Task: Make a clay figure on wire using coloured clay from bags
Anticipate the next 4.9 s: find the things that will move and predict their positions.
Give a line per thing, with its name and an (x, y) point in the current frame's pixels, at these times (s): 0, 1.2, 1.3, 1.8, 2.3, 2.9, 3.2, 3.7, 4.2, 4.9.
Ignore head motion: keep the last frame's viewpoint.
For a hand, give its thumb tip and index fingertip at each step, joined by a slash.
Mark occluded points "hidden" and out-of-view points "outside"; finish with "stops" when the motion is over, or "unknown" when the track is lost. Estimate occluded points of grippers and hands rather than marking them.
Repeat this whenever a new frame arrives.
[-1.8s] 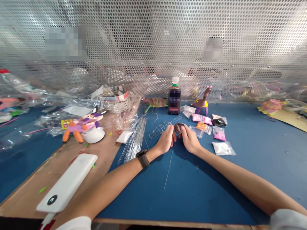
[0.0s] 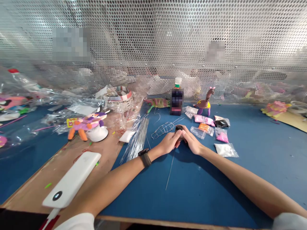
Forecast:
dark brown clay lump: (179, 129) (180, 132) (181, 131) (181, 130) (183, 131) (183, 135) (181, 137) (181, 136) (180, 132) (179, 138)
left hand: (181, 130)/(178, 146) (183, 134)/(178, 145) (183, 135)/(178, 145) (184, 133)/(178, 147) (176, 125)/(173, 143) (181, 129)/(177, 142) (180, 128)/(177, 137) (179, 130)/(175, 144) (177, 126)/(175, 143) (184, 132)/(175, 144)
right hand: (182, 130)/(175, 129) (184, 125)/(183, 136) (186, 123)/(185, 133) (182, 132)/(178, 131) (179, 132)/(184, 136) (178, 141)/(179, 139) (174, 143)/(180, 139) (180, 129)/(181, 139) (176, 141)/(175, 126) (173, 149)/(170, 131)

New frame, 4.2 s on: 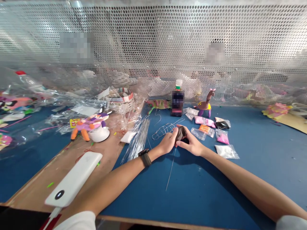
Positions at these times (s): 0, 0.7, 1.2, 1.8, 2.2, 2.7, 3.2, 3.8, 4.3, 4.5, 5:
dark brown clay lump: (181, 134) (180, 140) (184, 134) (185, 131) (183, 137) (183, 138) (180, 134) (176, 136) (179, 137) (179, 137) (180, 133)
left hand: (177, 127)/(176, 144) (184, 133)/(176, 145) (181, 128)/(178, 143) (186, 136)/(182, 150) (179, 132)/(180, 151) (181, 129)/(179, 146) (185, 133)/(178, 146) (188, 139)/(181, 135) (177, 127)/(177, 140) (177, 127)/(177, 138) (176, 126)/(176, 141)
right hand: (176, 142)/(176, 127) (173, 150)/(171, 132) (180, 134)/(176, 138) (187, 129)/(180, 124) (175, 144)/(176, 126) (176, 143)/(175, 129) (180, 136)/(176, 129) (177, 141)/(172, 130) (174, 142)/(174, 126) (174, 141)/(174, 127) (180, 134)/(177, 130)

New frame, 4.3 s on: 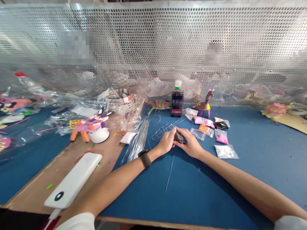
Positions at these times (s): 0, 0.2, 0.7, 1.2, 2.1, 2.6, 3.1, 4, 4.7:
dark brown clay lump: (178, 137) (179, 137) (180, 134) (179, 139) (182, 137) (183, 137) (183, 137) (185, 134) (178, 131)
left hand: (176, 127)/(176, 140) (177, 127)/(176, 138) (175, 126)/(176, 141) (178, 129)/(177, 145) (182, 132)/(179, 144) (179, 135)/(178, 144) (180, 135)/(178, 145) (182, 131)/(180, 138) (172, 122)/(174, 131)
right hand: (174, 142)/(173, 127) (174, 141)/(173, 128) (179, 135)/(177, 131) (181, 133)/(179, 143) (182, 134)/(177, 137) (181, 134)/(176, 137) (181, 133)/(177, 137) (180, 135)/(179, 125) (185, 130)/(179, 125)

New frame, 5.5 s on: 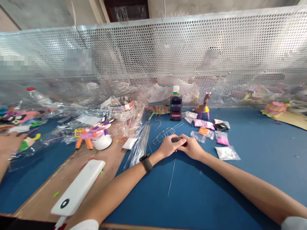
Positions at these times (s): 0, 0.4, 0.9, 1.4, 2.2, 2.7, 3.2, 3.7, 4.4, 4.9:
dark brown clay lump: (177, 140) (181, 137) (183, 140) (177, 134) (180, 141) (179, 139) (180, 140) (181, 141) (181, 140) (184, 133)
left hand: (185, 139)/(180, 143) (180, 132)/(179, 143) (180, 134)/(177, 150) (170, 127)/(172, 140) (182, 136)/(181, 142) (185, 139)/(181, 139) (181, 135)/(179, 138) (182, 136)/(181, 139) (177, 130)/(177, 143) (177, 130)/(174, 142)
right hand: (175, 146)/(178, 143) (178, 139)/(178, 135) (178, 140)/(176, 139) unknown

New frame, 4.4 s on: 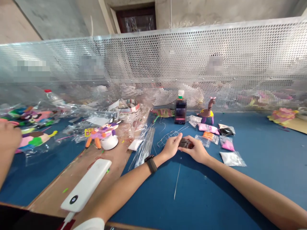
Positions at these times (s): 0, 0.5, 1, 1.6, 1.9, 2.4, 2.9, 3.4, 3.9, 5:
dark brown clay lump: (186, 143) (189, 137) (184, 137) (183, 145) (183, 145) (184, 145) (181, 142) (185, 146) (183, 145) (182, 144)
left hand: (182, 133)/(181, 147) (182, 133)/(179, 146) (176, 130)/(177, 140) (179, 132)/(179, 141) (187, 143)/(183, 143) (185, 138)/(185, 143) (187, 140)/(184, 141) (185, 137)/(182, 147) (182, 134)/(180, 146) (177, 131)/(182, 138)
right hand: (179, 148)/(181, 142) (190, 133)/(191, 135) (186, 140)/(185, 138) (179, 150)/(180, 137) (180, 154)/(180, 136) (180, 151)/(181, 135) (179, 146)/(188, 148) (180, 150)/(180, 139) (179, 148)/(178, 140) (179, 151)/(181, 149)

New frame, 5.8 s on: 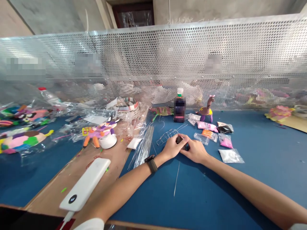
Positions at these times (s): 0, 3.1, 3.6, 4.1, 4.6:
dark brown clay lump: (183, 142) (189, 146) (185, 151) (183, 156) (185, 148)
right hand: (179, 148)/(179, 136) (183, 150)/(185, 141) (179, 156)/(186, 152) (179, 161)/(177, 145) (184, 151)/(183, 149)

